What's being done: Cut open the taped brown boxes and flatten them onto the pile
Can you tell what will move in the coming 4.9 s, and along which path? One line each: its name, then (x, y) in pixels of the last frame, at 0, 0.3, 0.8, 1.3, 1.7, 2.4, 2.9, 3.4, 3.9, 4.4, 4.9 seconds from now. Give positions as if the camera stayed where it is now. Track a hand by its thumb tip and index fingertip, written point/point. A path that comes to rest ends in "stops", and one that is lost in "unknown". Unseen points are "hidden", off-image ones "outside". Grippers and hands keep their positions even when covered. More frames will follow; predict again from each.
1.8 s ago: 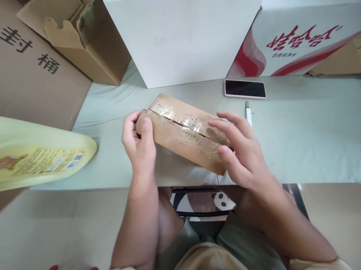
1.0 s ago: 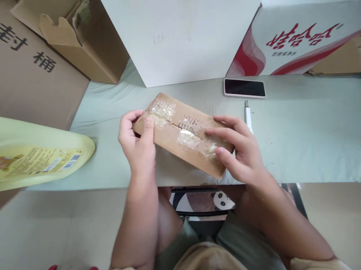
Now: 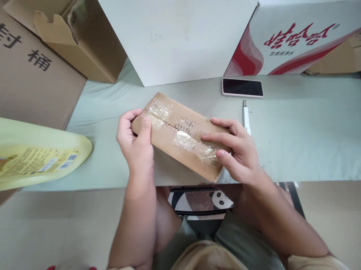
small taped brown cardboard box: (180, 137) (180, 136) (180, 136) (183, 136) (184, 138) (166, 138) (189, 99) (203, 116) (192, 121) stops
white utility knife: (246, 118) (246, 118) (246, 118) (246, 118) (246, 118) (246, 118) (246, 118) (246, 118) (246, 118) (237, 115) (225, 128)
right hand: (212, 152)/(200, 140) (211, 153)/(199, 141) (210, 150)/(199, 141) (227, 152)/(208, 134) (238, 139)/(218, 126) (236, 137)/(211, 120) (250, 162)/(221, 118) (236, 144)/(221, 134) (215, 149)/(209, 141) (223, 131)/(226, 122) (226, 130)/(220, 118)

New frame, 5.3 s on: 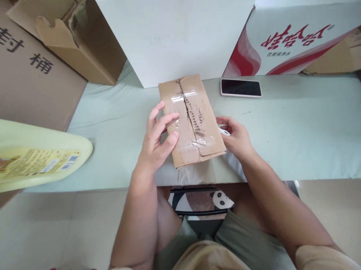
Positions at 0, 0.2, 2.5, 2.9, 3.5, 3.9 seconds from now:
white utility knife: (224, 132) (229, 123) hidden (229, 188) (238, 196) (244, 203)
right hand: (215, 132)/(215, 121) (225, 124)/(225, 118) (219, 233)/(251, 215) (214, 217)/(230, 207) unknown

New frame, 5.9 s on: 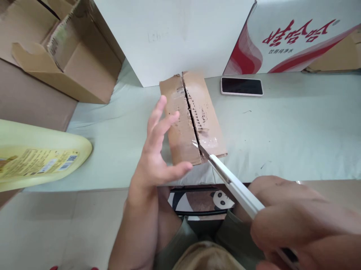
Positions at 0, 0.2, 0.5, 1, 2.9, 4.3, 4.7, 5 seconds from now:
small taped brown cardboard box: (193, 119) (190, 119) (186, 110) hidden (207, 155) (184, 117) (190, 124) (187, 123)
white utility knife: (248, 202) (241, 175) (233, 144) (227, 121) hidden hidden hidden (234, 131)
left hand: (192, 166)/(181, 113) (204, 172)/(194, 121) (181, 142)/(166, 113) unknown

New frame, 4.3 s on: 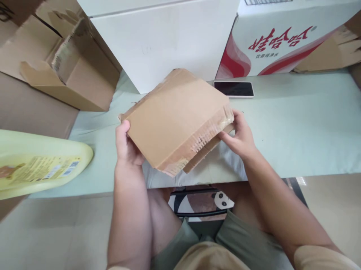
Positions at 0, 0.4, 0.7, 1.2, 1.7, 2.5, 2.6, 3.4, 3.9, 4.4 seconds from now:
small taped brown cardboard box: (178, 121) (184, 128) (181, 126) (173, 109) (179, 119) (175, 141) (177, 146) (197, 158) (195, 153) (194, 150)
left hand: (126, 117)/(140, 114) (141, 120)/(148, 116) (131, 116)/(144, 114) (133, 116)/(144, 110) (133, 120)/(147, 112) (132, 142)/(130, 107) (138, 151)/(133, 110) (158, 128)/(163, 132) (157, 128)/(161, 131) (161, 127)/(157, 125)
right hand: (215, 131)/(221, 113) (219, 129)/(222, 120) (226, 123)/(226, 115) (196, 147)/(196, 133) unknown

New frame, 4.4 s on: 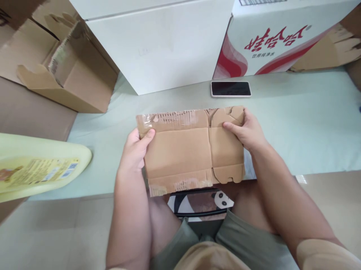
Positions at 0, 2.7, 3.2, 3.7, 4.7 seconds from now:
small taped brown cardboard box: (192, 151) hidden (330, 44) (315, 57) (315, 57)
brown cardboard box with torn taped flaps: (68, 76) (68, 76) (68, 76) (68, 76) (25, 85)
left hand: (158, 128)/(154, 126) (170, 129)/(168, 133) (170, 131)/(169, 134) (164, 127)/(164, 130) (79, 134)/(78, 136)

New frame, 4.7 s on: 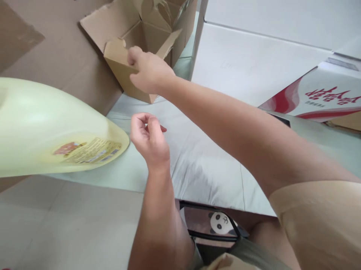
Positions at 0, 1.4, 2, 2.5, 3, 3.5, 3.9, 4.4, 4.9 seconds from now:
white utility knife: (274, 146) (274, 146) (274, 146) (274, 146) (274, 146) (274, 146) (274, 146) (259, 148) (276, 147)
brown cardboard box with torn taped flaps: (138, 56) (225, 148) (230, 150) (221, 123) (249, 143) (248, 154) (251, 154) stops
left hand: (153, 120)/(153, 122) (219, 126)/(206, 110) (211, 126)/(221, 122) (192, 115)/(190, 113) (228, 151)/(217, 164) (256, 171)/(250, 143) (246, 161)/(253, 143) (242, 160)/(245, 147) (245, 156)/(240, 146)
right hand: (144, 62)/(132, 69) (283, 175)/(275, 162) (286, 180)/(287, 154) (281, 175)/(255, 148) (304, 174)/(292, 145) (287, 176)/(265, 158) (288, 176)/(264, 159) (249, 159)/(245, 157) (281, 160)/(267, 154)

